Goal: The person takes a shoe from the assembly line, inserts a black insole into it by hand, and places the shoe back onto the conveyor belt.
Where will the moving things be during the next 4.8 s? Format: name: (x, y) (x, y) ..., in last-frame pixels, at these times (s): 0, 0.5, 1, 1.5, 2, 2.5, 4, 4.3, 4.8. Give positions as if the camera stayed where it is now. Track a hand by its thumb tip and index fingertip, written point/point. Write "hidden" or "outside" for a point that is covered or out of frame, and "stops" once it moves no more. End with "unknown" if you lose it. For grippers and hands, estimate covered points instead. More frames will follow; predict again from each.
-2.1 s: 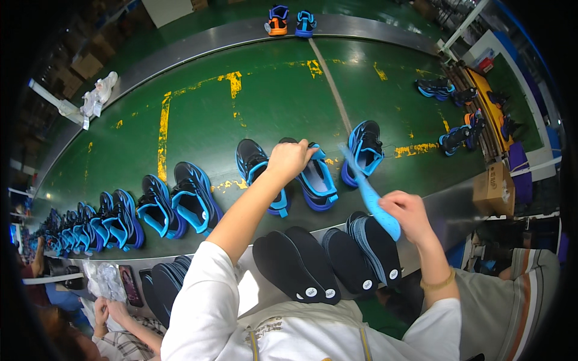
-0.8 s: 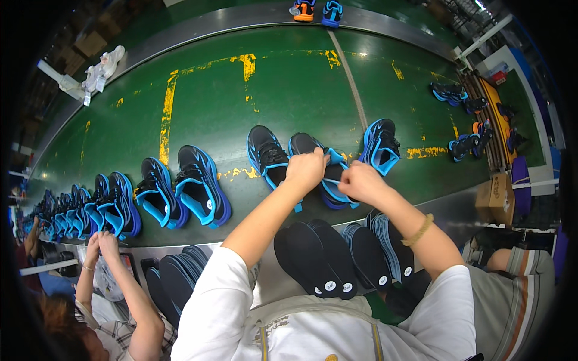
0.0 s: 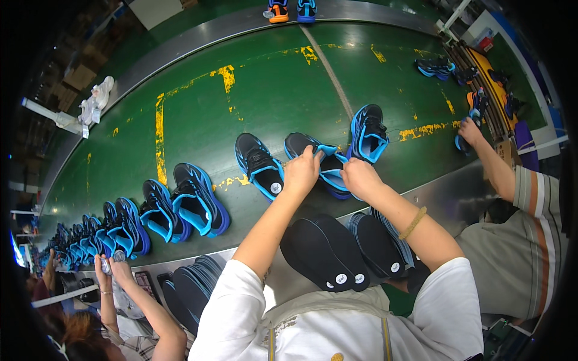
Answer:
black and blue sneaker: (368, 134) (368, 134) (368, 134) (368, 134) (368, 134) (368, 134) (368, 141) (380, 150) (382, 149)
black insole with blue underside: (315, 254) (315, 254) (315, 254) (315, 254) (315, 254) (315, 254) (359, 241) (385, 220) (361, 241)
left hand: (321, 154)/(310, 148) (321, 146)/(311, 153) (323, 147)/(311, 158) (323, 147)/(312, 159) (323, 152)/(318, 146) (314, 168)/(313, 163) (373, 136)/(372, 121) (380, 125)/(364, 130) (374, 134)/(362, 147)
right hand: (344, 175)/(347, 174) (342, 181)/(345, 172) (334, 173)/(336, 172) (337, 178)/(339, 176) (340, 192)/(339, 179) (350, 199)/(352, 195) (368, 268)/(372, 249) (401, 250)/(397, 239) (382, 263)/(383, 249)

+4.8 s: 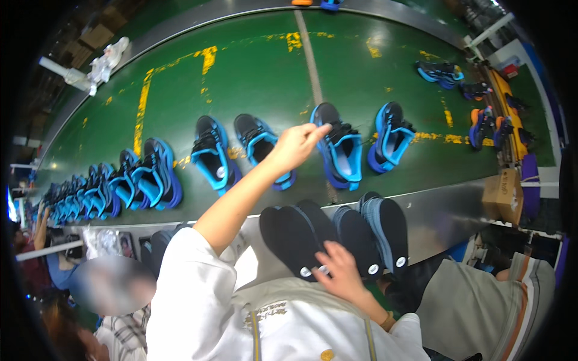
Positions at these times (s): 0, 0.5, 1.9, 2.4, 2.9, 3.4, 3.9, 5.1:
black insole with blue underside: (301, 242) (328, 237) stops
clear lidded drink cup: hidden (235, 245) (241, 242) (214, 241) (233, 251) hidden hidden (269, 261)
black insole with blue underside: (359, 244) (359, 244) (359, 244) (359, 244) (359, 244) (359, 244) (359, 244) (405, 178)
left hand: (325, 129)/(313, 142) (235, 244)/(230, 237) (255, 234)/(243, 219) (232, 244)/(203, 210) (248, 263)/(234, 229) (270, 281)/(260, 248) (287, 282)/(275, 250) (332, 161)/(324, 126)
right hand: (318, 270)/(322, 256) (364, 255)/(372, 240) unknown

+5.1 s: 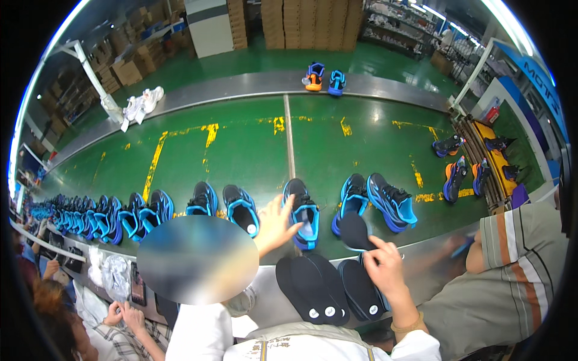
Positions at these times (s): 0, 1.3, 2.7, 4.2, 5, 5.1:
black and blue sneaker: (302, 213) (314, 213) (312, 215) (316, 208) stops
black insole with blue underside: (357, 235) hidden hidden (320, 212) stops
black insole with blue underside: (381, 279) (381, 279) (381, 279) (381, 279) (417, 269) (418, 268)
left hand: (297, 225)/(291, 196) (312, 192)/(308, 193) (320, 199)/(313, 192) (305, 190)/(301, 188) stops
right hand: (367, 255)/(371, 257) (311, 220)/(312, 218) (311, 226)/(304, 219) (339, 248)/(337, 240) (419, 286)/(429, 267) (420, 286)/(430, 266)

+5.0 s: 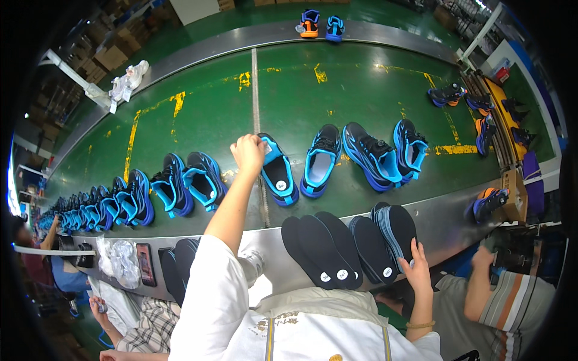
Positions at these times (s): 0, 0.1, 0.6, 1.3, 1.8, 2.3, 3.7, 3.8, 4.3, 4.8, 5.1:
black insole with blue underside: (323, 249) (323, 249) (323, 249) (323, 249) (323, 249) (323, 249) (323, 249) (323, 249) (323, 249) (357, 243) (411, 165)
black and blue sneaker: (320, 161) (320, 161) (320, 161) (340, 166) (335, 166) (336, 168) (334, 169) (336, 170) (320, 162) (303, 152) (303, 152)
black insole with blue underside: (404, 236) (404, 236) (406, 193) (345, 166) (342, 169) (342, 170) (343, 174) (307, 156) stops
left hand: (264, 143)/(259, 143) (263, 145)/(259, 145) (301, 151)/(305, 133) (339, 144)/(331, 150) (336, 149)/(331, 153) (338, 151)/(331, 155) (338, 165)/(334, 149) (336, 164)/(336, 155) (312, 141)/(307, 138) (377, 149)/(366, 147) (374, 140)/(363, 144)
right hand: (401, 260)/(415, 238) (403, 259)/(416, 237) (412, 206)/(412, 206) (356, 177)/(358, 179) (345, 178)/(347, 176) (350, 188)/(354, 185) (348, 193)/(351, 186) (360, 200)/(365, 197) (351, 234)/(358, 212) (373, 266)/(381, 250) (425, 190)/(427, 187)

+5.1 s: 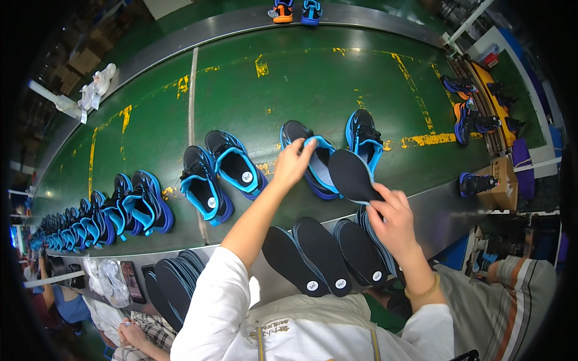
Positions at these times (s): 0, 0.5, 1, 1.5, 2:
black insole with blue underside: (353, 178) (317, 160) (315, 158) (308, 161) (317, 160)
left hand: (313, 143)/(302, 147) (310, 138)/(305, 153) (307, 142)/(299, 138) (305, 139)/(301, 142) (304, 134)/(292, 128)
right hand: (372, 209)/(374, 205) (324, 169)/(323, 167) (323, 176)/(324, 173) (310, 175)/(310, 170) (320, 180)/(319, 173)

